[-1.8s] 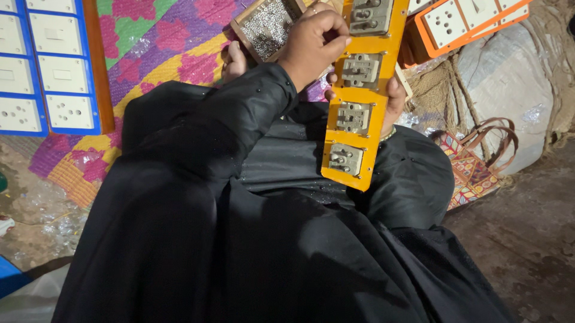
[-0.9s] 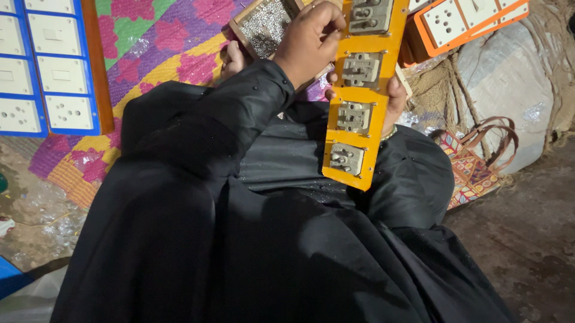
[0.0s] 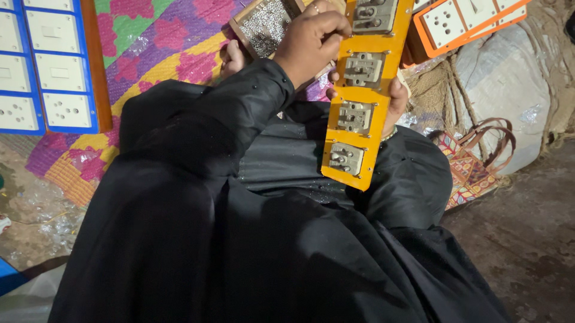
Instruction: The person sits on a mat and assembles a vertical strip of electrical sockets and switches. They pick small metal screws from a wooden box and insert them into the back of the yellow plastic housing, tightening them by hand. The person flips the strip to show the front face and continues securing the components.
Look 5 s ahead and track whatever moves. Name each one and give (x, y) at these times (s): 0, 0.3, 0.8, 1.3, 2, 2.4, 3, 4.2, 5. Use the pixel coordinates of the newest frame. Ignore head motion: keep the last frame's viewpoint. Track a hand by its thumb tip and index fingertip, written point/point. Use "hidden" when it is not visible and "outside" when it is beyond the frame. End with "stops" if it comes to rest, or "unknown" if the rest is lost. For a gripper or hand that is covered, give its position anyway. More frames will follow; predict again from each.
left hand: (343, 36)/(343, 30) (342, 34)/(342, 19) (343, 31)/(341, 21) (347, 36)/(344, 21) (347, 40)/(341, 34) (350, 39)/(344, 32) (348, 41)/(344, 32) (335, 36)/(332, 36) (264, 35)/(263, 34)
right hand: (399, 80)/(358, 54) (399, 81)/(361, 50) (400, 78)/(360, 49) (400, 80)/(358, 52) (393, 81)/(354, 59) (386, 81)/(347, 61) (381, 79)/(344, 63) (379, 79)/(344, 55) (378, 77)/(348, 45)

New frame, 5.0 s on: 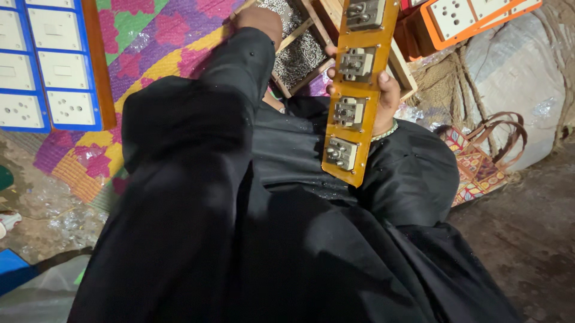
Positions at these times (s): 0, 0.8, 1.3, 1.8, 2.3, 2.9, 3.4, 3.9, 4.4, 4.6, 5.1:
left hand: (269, 30)/(268, 28) (345, 29)/(342, 22) (344, 33)/(344, 21) (346, 37)/(347, 27) (350, 26)/(347, 23) (349, 28)/(345, 18) (346, 25)/(343, 12) (346, 28)/(341, 11) (343, 27)/(341, 14) (347, 28)/(341, 25) (348, 30)/(339, 30)
right hand: (383, 71)/(353, 38) (394, 67)/(356, 44) (397, 66)/(360, 43) (398, 67)/(361, 42) (398, 69)/(359, 41) (397, 71)/(358, 43) (398, 71)/(358, 42) (395, 72)/(356, 43) (395, 72)/(356, 44) (394, 72)/(355, 44) (389, 73)/(349, 52)

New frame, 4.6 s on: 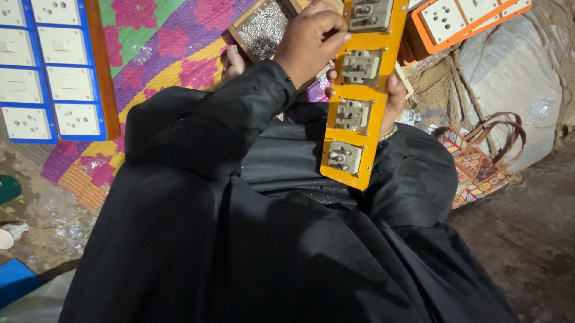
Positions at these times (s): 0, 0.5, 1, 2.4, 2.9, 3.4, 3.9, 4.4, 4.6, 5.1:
yellow socket and switch panel: (358, 86) (357, 89) (356, 87) (352, 89) (353, 89) (353, 88) (348, 90) (334, 89) (316, 94) (294, 109)
left hand: (347, 34)/(340, 31) (347, 36)/(339, 36) (348, 42)/(344, 38) (346, 35)/(338, 37) (340, 33)/(334, 37) (337, 44)/(342, 36) (337, 40)/(337, 32) (305, 8)/(306, 17) (311, 15)/(306, 16) (305, 59)/(309, 47)
right hand: (394, 76)/(355, 49) (389, 76)/(349, 57) (389, 73)/(348, 54) (381, 76)/(344, 60) (380, 75)/(343, 59) (380, 75)/(348, 61) (370, 77)/(337, 65) (328, 90)/(338, 60) (300, 100)/(323, 69) (276, 124)/(307, 82)

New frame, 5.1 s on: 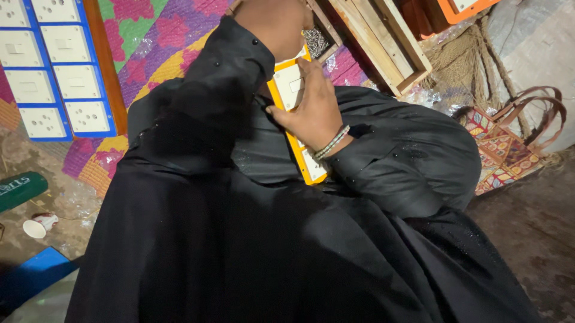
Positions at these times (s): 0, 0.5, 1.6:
yellow socket and switch panel: (292, 92) (280, 98) (272, 98)
left hand: (301, 34)/(305, 21) (315, 49)/(290, 47) (305, 46)/(281, 54)
right hand: (273, 110)/(303, 61) (269, 121)/(287, 67) (262, 125)/(286, 66)

